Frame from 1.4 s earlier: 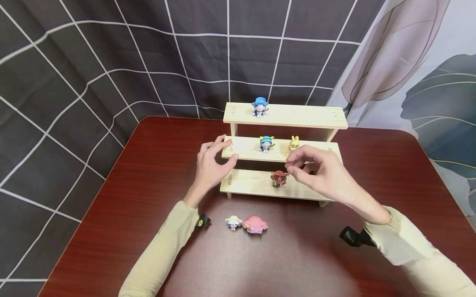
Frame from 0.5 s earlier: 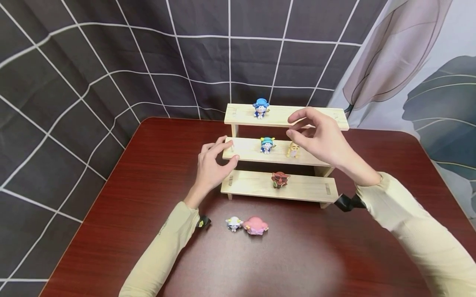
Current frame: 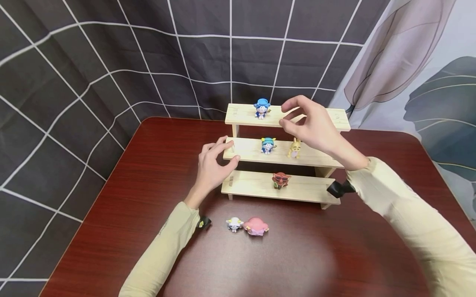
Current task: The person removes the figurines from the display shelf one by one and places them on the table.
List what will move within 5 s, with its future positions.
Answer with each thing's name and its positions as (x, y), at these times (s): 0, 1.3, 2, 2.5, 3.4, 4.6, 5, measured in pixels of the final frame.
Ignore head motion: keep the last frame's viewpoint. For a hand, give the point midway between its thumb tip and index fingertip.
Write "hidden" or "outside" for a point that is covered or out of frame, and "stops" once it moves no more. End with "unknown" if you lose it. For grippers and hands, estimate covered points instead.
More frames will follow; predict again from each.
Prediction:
blue-hatted figurine: (262, 108) (262, 108) (262, 108) (262, 108) (264, 110) (275, 122) (279, 126)
right hand: (287, 115) (272, 106) (266, 105) (266, 106) (267, 108) (279, 120) (283, 125)

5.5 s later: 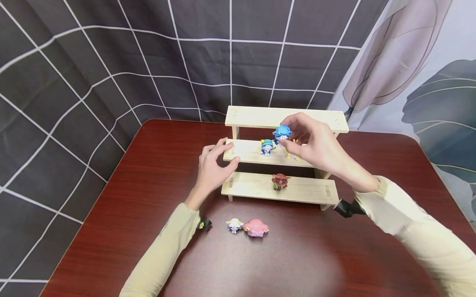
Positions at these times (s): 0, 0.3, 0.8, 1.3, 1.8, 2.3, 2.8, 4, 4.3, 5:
blue-hatted figurine: (282, 135) (284, 140) (288, 150) (293, 163) (296, 174) (296, 189) (294, 200) (286, 221) (283, 223) (282, 226)
right hand: (285, 135) (288, 141) (292, 152) (298, 165) (300, 177) (299, 191) (298, 204) (289, 224) (287, 226) (285, 230)

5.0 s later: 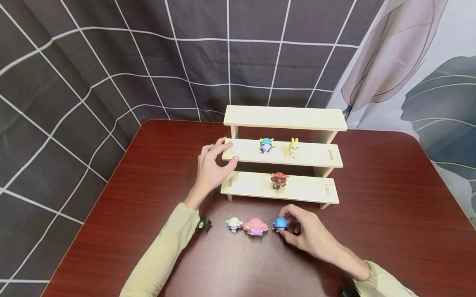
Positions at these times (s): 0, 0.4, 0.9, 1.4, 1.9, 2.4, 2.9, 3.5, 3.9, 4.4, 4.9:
right hand: (284, 228) (283, 230) (283, 233) (282, 232) (282, 232) (285, 231) (296, 222) (309, 191) (312, 170) (311, 159) (308, 152)

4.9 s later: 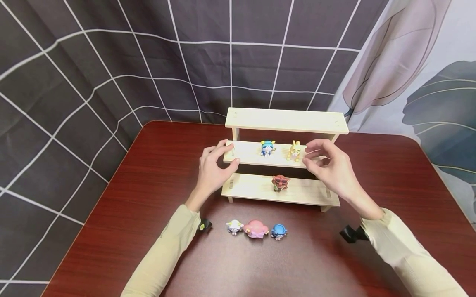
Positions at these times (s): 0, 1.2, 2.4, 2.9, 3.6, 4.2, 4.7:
yellow rabbit figurine: (295, 151) (295, 150) (297, 151) (299, 155) (302, 159) (305, 166) (307, 174)
right hand: (310, 154) (299, 149) (301, 150) (304, 154) (308, 160) (309, 167) (313, 176)

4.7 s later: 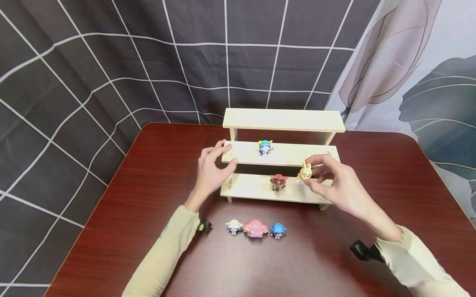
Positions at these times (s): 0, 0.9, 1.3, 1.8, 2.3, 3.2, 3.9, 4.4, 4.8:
yellow rabbit figurine: (305, 172) (306, 189) (307, 196) (305, 204) (304, 210) (300, 223) (298, 228) stops
right hand: (311, 174) (313, 191) (312, 198) (311, 206) (311, 212) (305, 226) (303, 230) stops

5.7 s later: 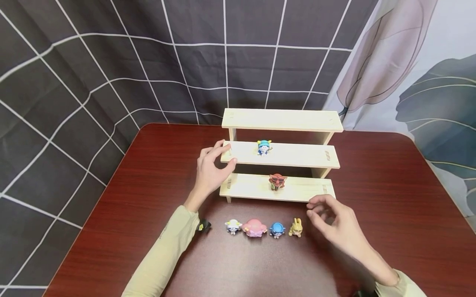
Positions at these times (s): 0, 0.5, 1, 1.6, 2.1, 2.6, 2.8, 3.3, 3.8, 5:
teal-hatted figurine with yellow horns: (264, 148) (264, 148) (264, 148) (264, 148) (264, 148) (264, 147) (264, 148) (264, 148) (268, 148) (289, 155)
right hand: (313, 210) (313, 178) (297, 158) (281, 147) (273, 146) (268, 147) (267, 146) (266, 147) (270, 147) (290, 155)

